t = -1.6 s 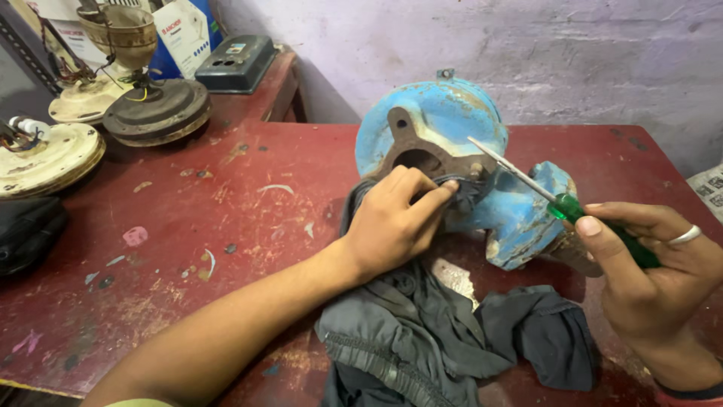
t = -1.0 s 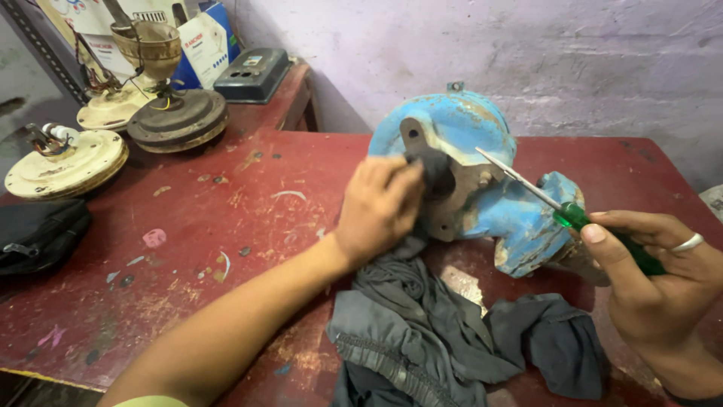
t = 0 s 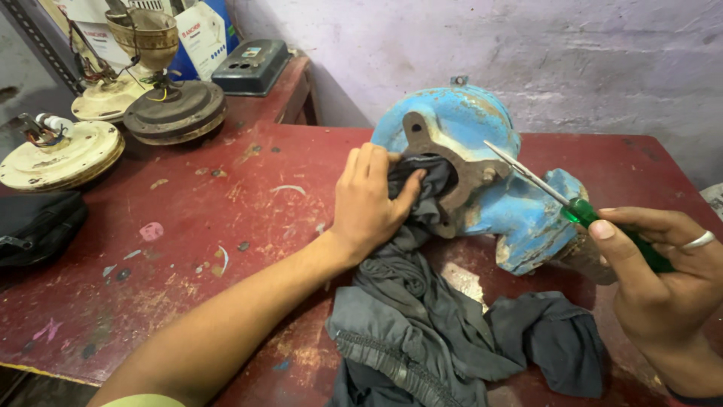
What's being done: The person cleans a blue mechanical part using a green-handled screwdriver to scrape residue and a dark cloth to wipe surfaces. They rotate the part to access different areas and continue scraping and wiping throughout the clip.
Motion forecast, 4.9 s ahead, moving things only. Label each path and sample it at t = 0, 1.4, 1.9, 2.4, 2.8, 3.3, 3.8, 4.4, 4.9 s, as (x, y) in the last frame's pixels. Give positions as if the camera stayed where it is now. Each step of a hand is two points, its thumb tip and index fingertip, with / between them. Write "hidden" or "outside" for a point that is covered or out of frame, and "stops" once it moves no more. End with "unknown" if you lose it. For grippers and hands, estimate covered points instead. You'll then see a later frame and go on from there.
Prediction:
dark grey cloth: (435, 317) (428, 307) (425, 301) (422, 304) (426, 307) (430, 303) (429, 302) (430, 309) (434, 319)
green-handled screwdriver: (577, 209) (593, 211) (585, 206) (574, 205) (581, 206) (588, 205) (598, 199) (631, 193) (643, 184)
left hand: (420, 175)/(396, 159) (424, 105)/(407, 112) (375, 68)/(362, 75) (392, 155)/(390, 151) (389, 169)/(384, 169) (458, 146)/(462, 133) (440, 118)/(458, 108) (460, 182)/(473, 146) (455, 158)/(473, 144)
right hand: (606, 220)/(608, 221) (612, 217)/(617, 215) (609, 216)/(612, 216) (607, 218)/(610, 218) (606, 218)/(610, 218) (607, 218)/(612, 216) (621, 218)/(626, 216) (650, 203)/(653, 202) (647, 191)/(654, 190)

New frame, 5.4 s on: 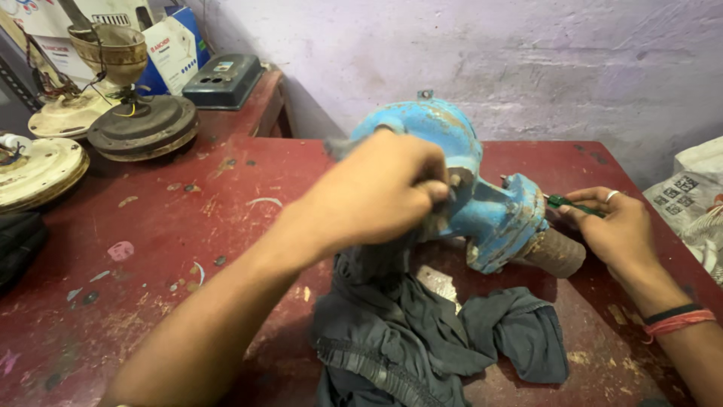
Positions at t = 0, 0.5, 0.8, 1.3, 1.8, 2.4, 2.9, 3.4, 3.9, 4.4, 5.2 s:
dark grey cloth: (407, 317) (408, 320) (414, 342) (410, 330) (391, 317) (391, 332) (402, 318) (474, 290) (408, 276) (277, 195) (323, 300)
green-handled screwdriver: (556, 201) (546, 214) (545, 216) (558, 224) stops
dark sandpaper strip: hidden hidden hidden hidden hidden hidden hidden hidden hidden (397, 385) (566, 182)
left hand: (431, 181)/(430, 186) (456, 197)/(450, 193) (476, 327)/(458, 302) (447, 310)/(442, 296) (485, 220)/(496, 179) (499, 242)/(502, 209) (483, 297)/(466, 291) (423, 397)/(451, 302) (347, 197)/(383, 162) (222, 169)/(242, 141) (351, 328)/(337, 260)
right hand: (568, 209)/(568, 201) (552, 225)/(556, 209) (560, 218)/(566, 204) (538, 328)/(531, 300) (594, 192)/(588, 155) (510, 185)/(501, 167) (499, 258)/(487, 246) (546, 234)/(526, 223) (571, 231)/(554, 212) (504, 284)/(500, 274) (585, 194)/(588, 203)

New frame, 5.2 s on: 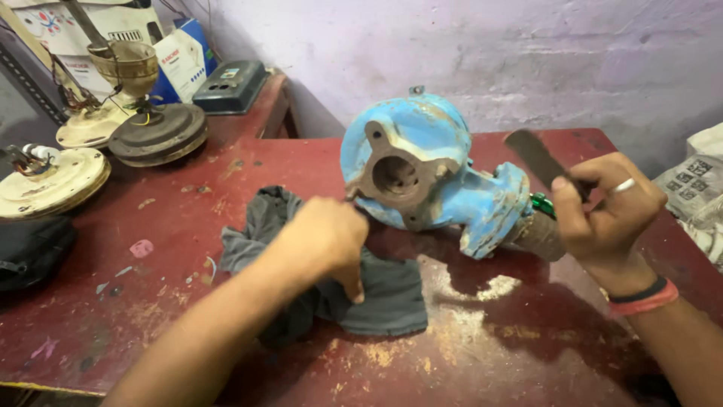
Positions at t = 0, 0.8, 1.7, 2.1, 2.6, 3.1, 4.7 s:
dark grey cloth: (322, 283) (378, 276) (412, 300) (429, 323) (242, 254) (302, 235) hidden
dark sandpaper strip: (544, 164) (567, 140) (546, 153) (533, 158) (538, 157) (536, 160) (511, 170)
left hand: (348, 306)/(335, 247) (453, 317)/(483, 280) (392, 346)/(388, 308) (427, 302)/(424, 274) (226, 218)/(214, 190) (319, 263)/(315, 197) unknown
right hand: (564, 175)/(568, 184) (581, 155)/(583, 160) (559, 156)/(560, 163) (549, 162)/(552, 163) (551, 161)/(553, 164) (549, 165)/(551, 165) (531, 174)/(528, 176)

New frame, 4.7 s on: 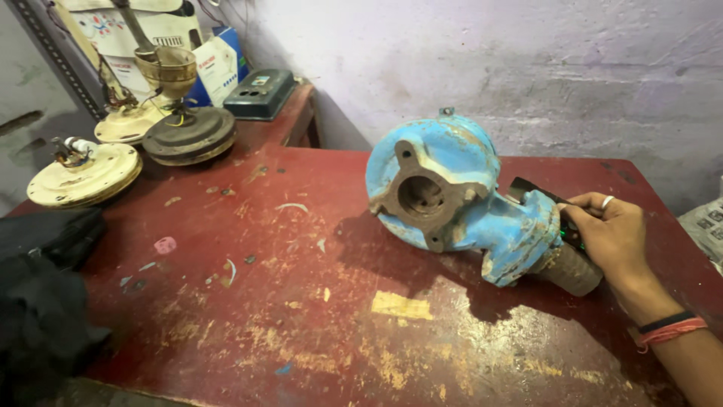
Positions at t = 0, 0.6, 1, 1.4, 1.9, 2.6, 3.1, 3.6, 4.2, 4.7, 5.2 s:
dark grey cloth: hidden (275, 321) (394, 331) (375, 315) stops
blue pump housing: (459, 196) (459, 196) (463, 183) (457, 176) (429, 172) (425, 169) (417, 168) (417, 168) (424, 174) (417, 163) (411, 163)
dark sandpaper strip: (542, 198) (539, 194) (545, 200) (552, 206) (515, 212) (504, 226) (467, 289) (454, 279) (494, 298) stops
right hand: (563, 203)/(559, 205) (556, 218)/(539, 220) (563, 209)/(541, 217) (558, 215)/(540, 210) (519, 227)/(498, 215) (520, 241)/(511, 245) (474, 283)/(486, 283) (463, 278)/(486, 256) (489, 262)/(493, 225) (398, 261)/(434, 205) (441, 265)/(451, 221)

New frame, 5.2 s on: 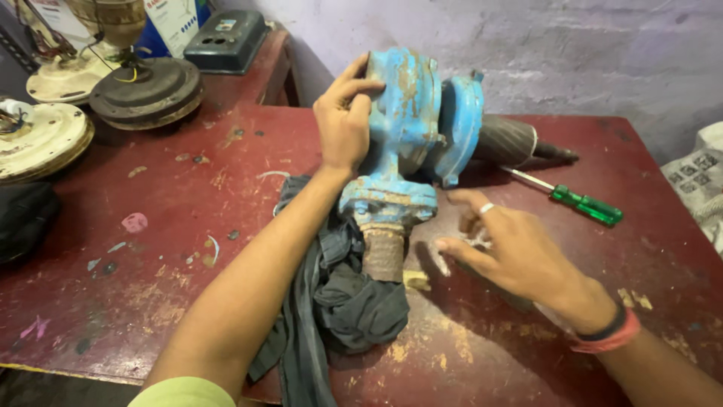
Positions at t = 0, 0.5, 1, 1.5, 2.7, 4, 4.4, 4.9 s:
dark sandpaper strip: (497, 278) (497, 278) (486, 272) (401, 244) (381, 250) (386, 236) (383, 254) (389, 237)
left hand: (361, 100)/(376, 87) (357, 154)/(353, 137) (358, 212)/(362, 170) (385, 252)/(361, 246) (373, 249)/(346, 257) (374, 246)/(350, 254) (377, 249)/(355, 254) (377, 242)/(351, 252)
right hand: (443, 246)/(452, 197) (512, 195)/(528, 188) (474, 279)/(485, 266) (403, 259)/(409, 244) (394, 262)/(415, 275) (399, 255)/(419, 270) (395, 260)/(424, 270) (402, 255)/(421, 269)

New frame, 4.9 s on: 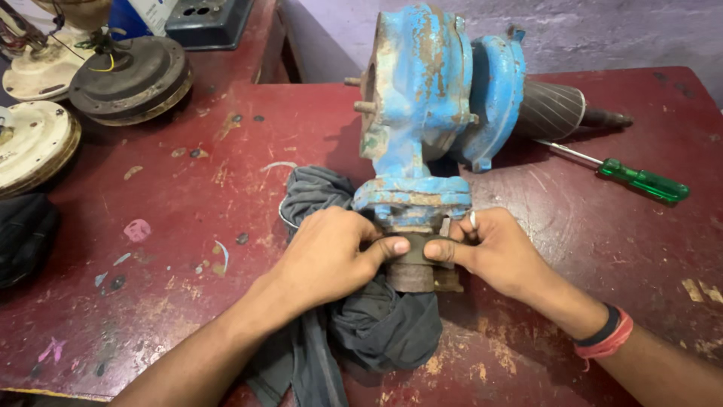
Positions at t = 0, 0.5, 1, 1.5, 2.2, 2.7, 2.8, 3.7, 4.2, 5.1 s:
dark sandpaper strip: (416, 248) (409, 248) (396, 255) (415, 251) (413, 252) (401, 267) (402, 262) (409, 272) (409, 273) (409, 266)
left hand: (400, 250)/(370, 260) (392, 248)/(370, 263) (384, 257)/(362, 265) (393, 255)/(366, 262) (386, 259)/(354, 271) (378, 271)/(347, 278) (380, 270)/(351, 278) (387, 276)/(353, 283) (384, 285)/(355, 289) (388, 268)/(355, 282)
right hand: (430, 259)/(452, 274) (429, 252)/(452, 270) (426, 252)/(456, 271) (427, 254)/(469, 269) (425, 258)/(470, 269) (427, 268)/(467, 276) (427, 268)/(467, 275) (428, 274)/(458, 285) (433, 289)/(462, 296) (432, 263)/(462, 280)

